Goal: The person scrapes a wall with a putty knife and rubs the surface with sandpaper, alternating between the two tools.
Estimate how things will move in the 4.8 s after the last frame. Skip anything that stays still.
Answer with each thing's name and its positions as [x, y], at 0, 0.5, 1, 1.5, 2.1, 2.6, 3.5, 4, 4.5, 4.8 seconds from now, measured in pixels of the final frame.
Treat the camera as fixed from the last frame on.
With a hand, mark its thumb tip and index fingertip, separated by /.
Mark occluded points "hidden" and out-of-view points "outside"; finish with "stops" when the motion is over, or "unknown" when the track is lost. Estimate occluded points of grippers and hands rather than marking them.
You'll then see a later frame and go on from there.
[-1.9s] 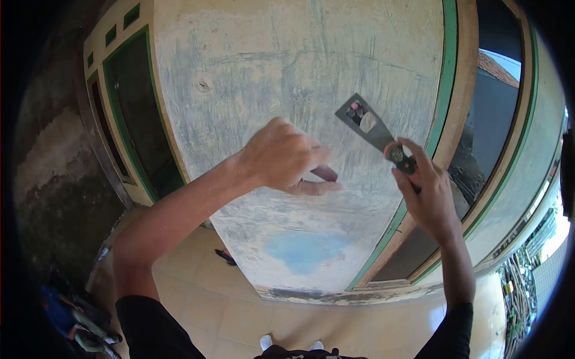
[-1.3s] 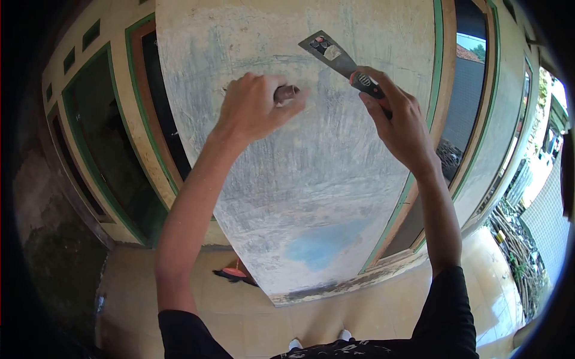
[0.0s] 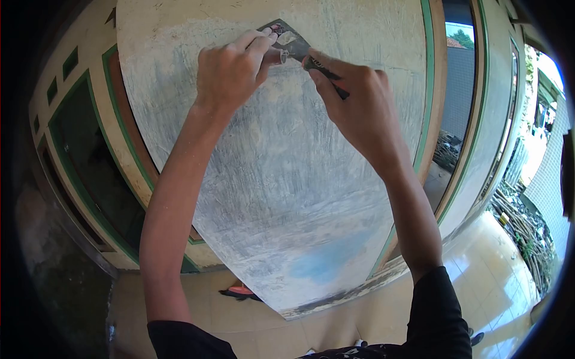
putty knife with black and orange handle: [304, 54] [305, 64] [301, 57] [297, 48] [297, 43] [298, 37] [294, 61] [292, 58] [308, 56] [314, 68]
rolled brown sandpaper: [273, 57] [275, 66] [268, 60] [265, 49] [265, 43] [267, 37] [260, 64] [260, 59] [272, 59] [280, 69]
left hand: [267, 55]/[272, 38] [270, 59]/[274, 43] [260, 57]/[267, 43] [259, 47]/[263, 35] [261, 40]/[268, 26] [254, 37]/[268, 25] [251, 58]/[257, 47] [256, 53]/[263, 38] [266, 56]/[273, 44] [273, 65]/[282, 50]
right hand: [320, 76]/[315, 60] [320, 82]/[314, 66] [317, 76]/[313, 60] [313, 68]/[307, 54] [312, 62]/[309, 50] [314, 57]/[311, 53] [310, 78]/[306, 64] [304, 78]/[303, 66] [323, 79]/[321, 63] [326, 88]/[323, 65]

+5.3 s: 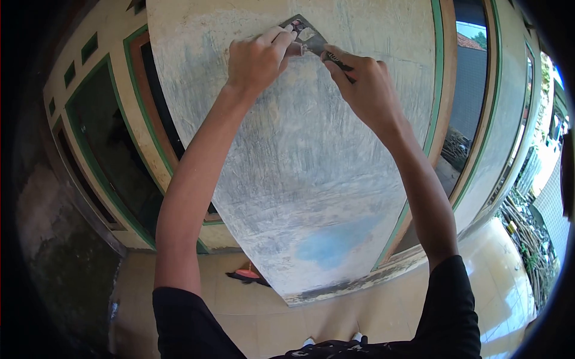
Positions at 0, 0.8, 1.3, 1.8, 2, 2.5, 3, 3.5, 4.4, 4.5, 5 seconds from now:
putty knife with black and orange handle: [321, 48] [310, 57] [379, 237] [376, 256] [379, 246] [403, 204] [420, 127] [350, 76] [308, 52] stops
rolled brown sandpaper: [293, 49] [285, 60] [280, 240] [316, 269] [336, 258] [394, 201] [404, 124] [321, 79] [278, 47] [280, 49] [286, 58]
left hand: [286, 46]/[290, 36] [285, 55]/[287, 40] [297, 236]/[297, 235] [322, 264]/[326, 263] [341, 250]/[342, 250] [408, 196]/[398, 187] [418, 129]/[413, 102] [336, 77]/[330, 56] [273, 53]/[279, 33] [275, 54]/[281, 33] [280, 51]/[295, 34]
right hand: [331, 63]/[327, 50] [317, 82]/[317, 59] [380, 252]/[380, 241] [381, 266]/[375, 259] [387, 256]/[379, 248] [407, 221]/[406, 204] [418, 164]/[424, 124] [367, 107]/[360, 74] [322, 77]/[316, 57] [321, 75]/[316, 59] [315, 76]/[314, 57]

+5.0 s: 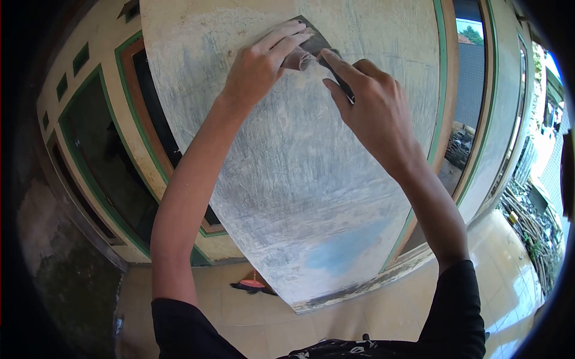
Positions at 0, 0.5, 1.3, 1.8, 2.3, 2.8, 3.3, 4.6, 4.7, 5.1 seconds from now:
putty knife with black and orange handle: [323, 54] [323, 44] [327, 60] [326, 39] [328, 46] [327, 60] [313, 49] [320, 29] [323, 45] [323, 41]
rolled brown sandpaper: [296, 60] [301, 54] [306, 71] [300, 44] [304, 52] [308, 70] [287, 58] [296, 31] [299, 50] [300, 44]
left hand: [288, 52]/[307, 34] [293, 51]/[311, 27] [296, 66]/[313, 41] [288, 40]/[310, 19] [289, 51]/[310, 29] [292, 57]/[313, 41] [280, 49]/[301, 29] [282, 29]/[300, 15] [289, 38]/[308, 26] [289, 41]/[309, 21]
right hand: [333, 80]/[331, 58] [340, 67]/[334, 46] [344, 80]/[334, 59] [343, 62]/[333, 41] [347, 71]/[337, 49] [347, 86]/[339, 61] [328, 73]/[321, 52] [338, 53]/[331, 32] [339, 67]/[332, 46] [343, 63]/[336, 46]

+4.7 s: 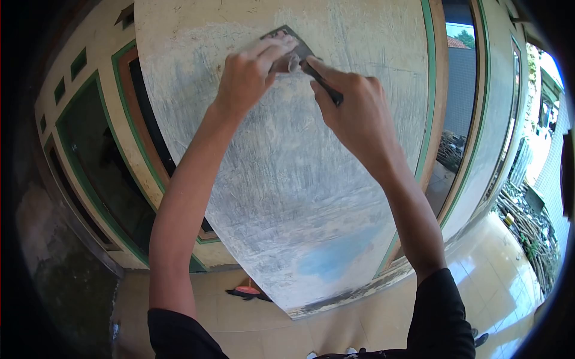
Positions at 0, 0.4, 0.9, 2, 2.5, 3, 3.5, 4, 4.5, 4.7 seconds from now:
putty knife with black and orange handle: [306, 59] [307, 54] [300, 72] [336, 73] [423, 102] [443, 133] [418, 100] [411, 78] [420, 77] [421, 73]
rolled brown sandpaper: [285, 64] [285, 58] [279, 79] [315, 81] [404, 109] [421, 131] [405, 115] [401, 84] [405, 82] [405, 76]
left hand: [275, 53]/[293, 40] [276, 55]/[294, 35] [271, 73]/[285, 57] [309, 68]/[322, 54] [394, 95]/[409, 86] [416, 129]/[430, 119] [402, 107]/[420, 96] [391, 72]/[403, 63] [396, 71]/[406, 63] [390, 68]/[409, 57]
right hand: [321, 82]/[314, 61] [325, 77]/[319, 59] [313, 99]/[307, 76] [348, 108]/[342, 77] [435, 130]/[433, 102] [452, 159]/[451, 136] [427, 126]/[427, 103] [418, 100]/[419, 81] [432, 94]/[428, 78] [435, 91]/[431, 77]

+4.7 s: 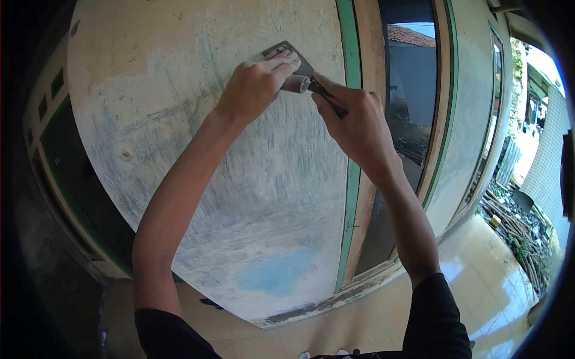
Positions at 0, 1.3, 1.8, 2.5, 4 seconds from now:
putty knife with black and orange handle: [308, 77] [323, 82] [334, 55] [332, 74] [364, 87]
rolled brown sandpaper: [295, 84] [308, 94] [320, 58] [317, 85] [350, 97]
left hand: [275, 78]/[295, 60] [301, 76]/[309, 68] [305, 54]/[319, 44] [307, 70]/[318, 62] [340, 80]/[351, 72]
right hand: [322, 98]/[318, 80] [335, 99]/[334, 80] [345, 76]/[345, 59] [342, 93]/[341, 75] [378, 114]/[377, 87]

